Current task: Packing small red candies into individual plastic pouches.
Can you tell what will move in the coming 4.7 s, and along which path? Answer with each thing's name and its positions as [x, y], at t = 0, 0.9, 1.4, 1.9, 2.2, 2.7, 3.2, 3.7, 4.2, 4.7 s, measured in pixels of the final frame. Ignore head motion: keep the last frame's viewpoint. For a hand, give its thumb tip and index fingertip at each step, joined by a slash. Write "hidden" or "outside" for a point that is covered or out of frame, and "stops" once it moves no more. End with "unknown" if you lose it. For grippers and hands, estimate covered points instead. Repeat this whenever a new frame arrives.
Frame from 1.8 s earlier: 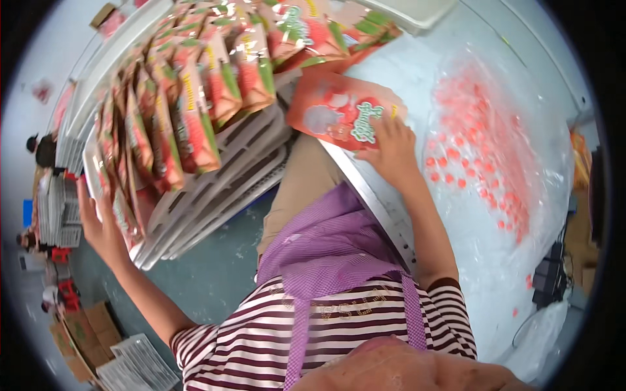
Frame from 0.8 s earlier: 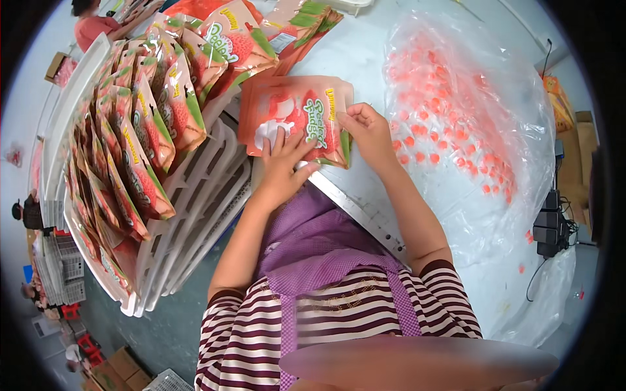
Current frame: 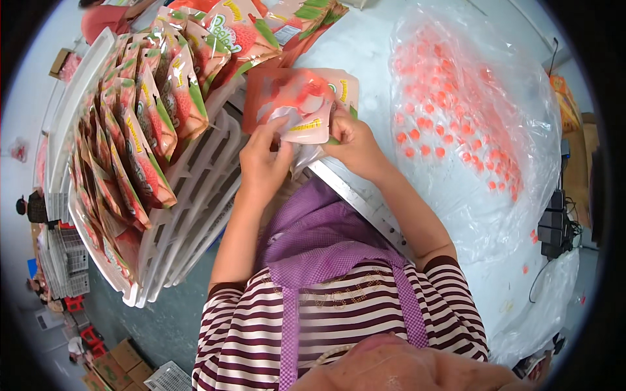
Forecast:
left hand: [289, 145]/[288, 122] [320, 144]/[313, 142] [330, 139]/[321, 137] [329, 141]/[322, 140] [328, 142]/[324, 142] [328, 141]/[322, 141] stops
right hand: [318, 149]/[316, 135] [399, 92]/[403, 86] [421, 159]/[426, 149] [398, 161]/[412, 139] [387, 146]/[401, 124] [386, 166]/[393, 149] [427, 151]/[432, 137] [412, 149]/[416, 130] [461, 163]/[468, 158] [451, 185]/[456, 174]

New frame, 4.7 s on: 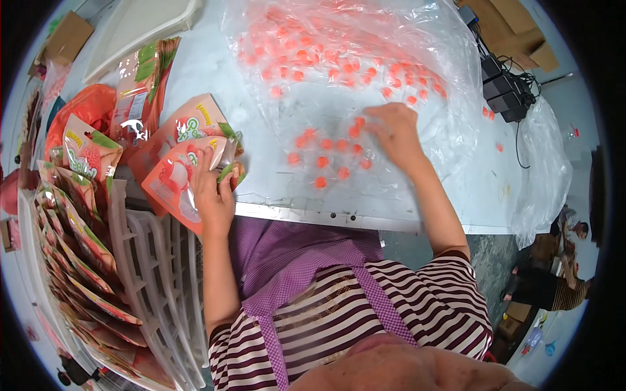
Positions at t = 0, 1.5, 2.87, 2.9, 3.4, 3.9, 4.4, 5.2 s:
pink lychee candy pouch: [186, 178] [188, 175] [188, 173] [187, 174] [189, 170] [219, 165] [225, 165] [236, 166]
handful of wrapped red candies: [356, 137] [356, 137] [352, 139] [351, 140] [357, 147] [367, 158] [365, 141] [284, 133]
left hand: [225, 172]/[219, 178] [224, 171]/[219, 177] [224, 171]/[219, 177] [223, 171]/[219, 177] [219, 172]/[213, 167] [247, 180]/[241, 167] [253, 174]/[248, 160] [266, 166]/[263, 150]
right hand: [371, 128]/[368, 115] [393, 101]/[399, 86] [350, 163]/[341, 127] [348, 163]/[340, 128] [350, 174]/[345, 143] [362, 164]/[362, 156] [359, 116]/[360, 109] [295, 110]/[277, 113]

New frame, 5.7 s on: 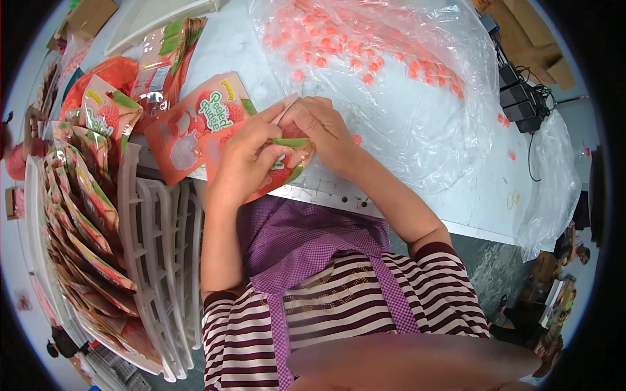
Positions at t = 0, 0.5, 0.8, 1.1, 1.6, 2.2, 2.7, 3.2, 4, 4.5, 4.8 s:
pink lychee candy pouch: [256, 154] [255, 190] [242, 207] [246, 181] [278, 140] [272, 151] [273, 158] [272, 190] [259, 244] [231, 241] [224, 181]
handful of wrapped red candies: [291, 127] [276, 144] [264, 158] [253, 170] [281, 121] hidden hidden hidden hidden hidden hidden
handful of wrapped red candies: [356, 141] [356, 141] [356, 141] [320, 147] [326, 164] [317, 109] [312, 124] hidden hidden [227, 239] [238, 180]
left hand: [279, 145]/[275, 135] [254, 174]/[250, 170] [230, 212]/[234, 202] [225, 205]/[228, 190] [275, 155]/[275, 154] [293, 154]/[292, 148] [292, 156]/[289, 153] [284, 196]/[279, 198] [263, 241]/[261, 242] [188, 260]/[193, 250] [194, 248]/[187, 206]
right hand: [293, 117]/[286, 125] [270, 217]/[265, 174] [274, 255]/[260, 207] [308, 171]/[307, 127] [319, 166]/[323, 159] [323, 91]/[319, 91] [292, 131]/[294, 121] [294, 221]/[277, 187] [293, 244]/[269, 236] [252, 203]/[246, 195] [257, 158]/[257, 154]

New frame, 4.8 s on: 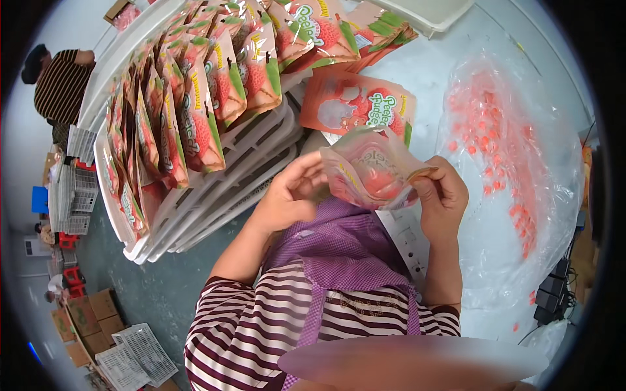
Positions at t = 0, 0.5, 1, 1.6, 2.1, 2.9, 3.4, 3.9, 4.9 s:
pink lychee candy pouch: [372, 171] [361, 197] [364, 203] [361, 210] [351, 223] [352, 231] [347, 233] [339, 237] [124, 196]
left hand: [308, 193]/[326, 159] [316, 193]/[315, 183] [334, 205]/[333, 188] [326, 227]/[332, 213] [334, 233]/[343, 221] [337, 242]/[348, 227] [332, 244]/[338, 230] [302, 258]/[309, 219] [133, 208]/[116, 197]
right hand: [410, 180]/[410, 178] [412, 180]/[412, 184] [411, 185]/[411, 188] [389, 213]/[395, 203] [382, 224]/[388, 210] [378, 224]/[376, 224] [385, 230]/[373, 224] [396, 228]/[393, 226] [436, 160]/[433, 143]

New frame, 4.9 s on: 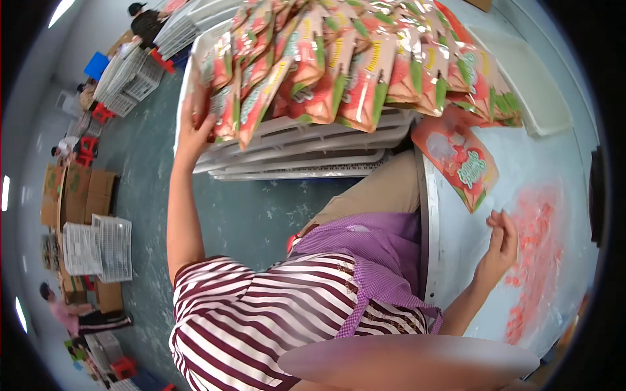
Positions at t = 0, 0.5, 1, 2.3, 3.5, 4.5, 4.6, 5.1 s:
pink lychee candy pouch: [456, 158] [457, 158] [457, 162] [443, 180] [427, 173] [428, 173] stops
cluster of wrapped red candies: hidden hidden hidden hidden [522, 276] [518, 278] [515, 277] [504, 279]
left hand: [206, 118]/[192, 98] [345, 218]/[358, 157] [428, 201]/[442, 178] [428, 222]/[449, 202] [437, 171]/[437, 174] [438, 172]/[438, 173] stops
right hand: [496, 224]/[498, 210] [448, 211]/[459, 196] [481, 204]/[482, 201] [445, 206]/[456, 215] [506, 277]/[509, 276] [512, 270]/[509, 263] [505, 270]/[500, 265] [511, 255]/[520, 250]

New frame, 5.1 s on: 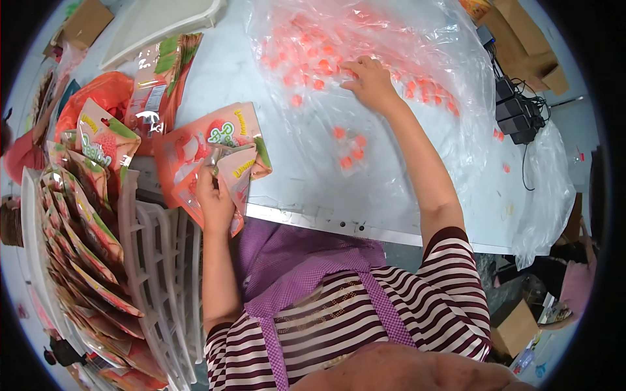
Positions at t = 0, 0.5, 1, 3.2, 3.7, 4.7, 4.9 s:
right hand: [348, 83]/[346, 68] [393, 106]/[390, 90] [377, 102]/[370, 91] [335, 89]/[335, 77] [358, 106]/[356, 100] [337, 82]/[334, 65] [340, 90]/[337, 76]

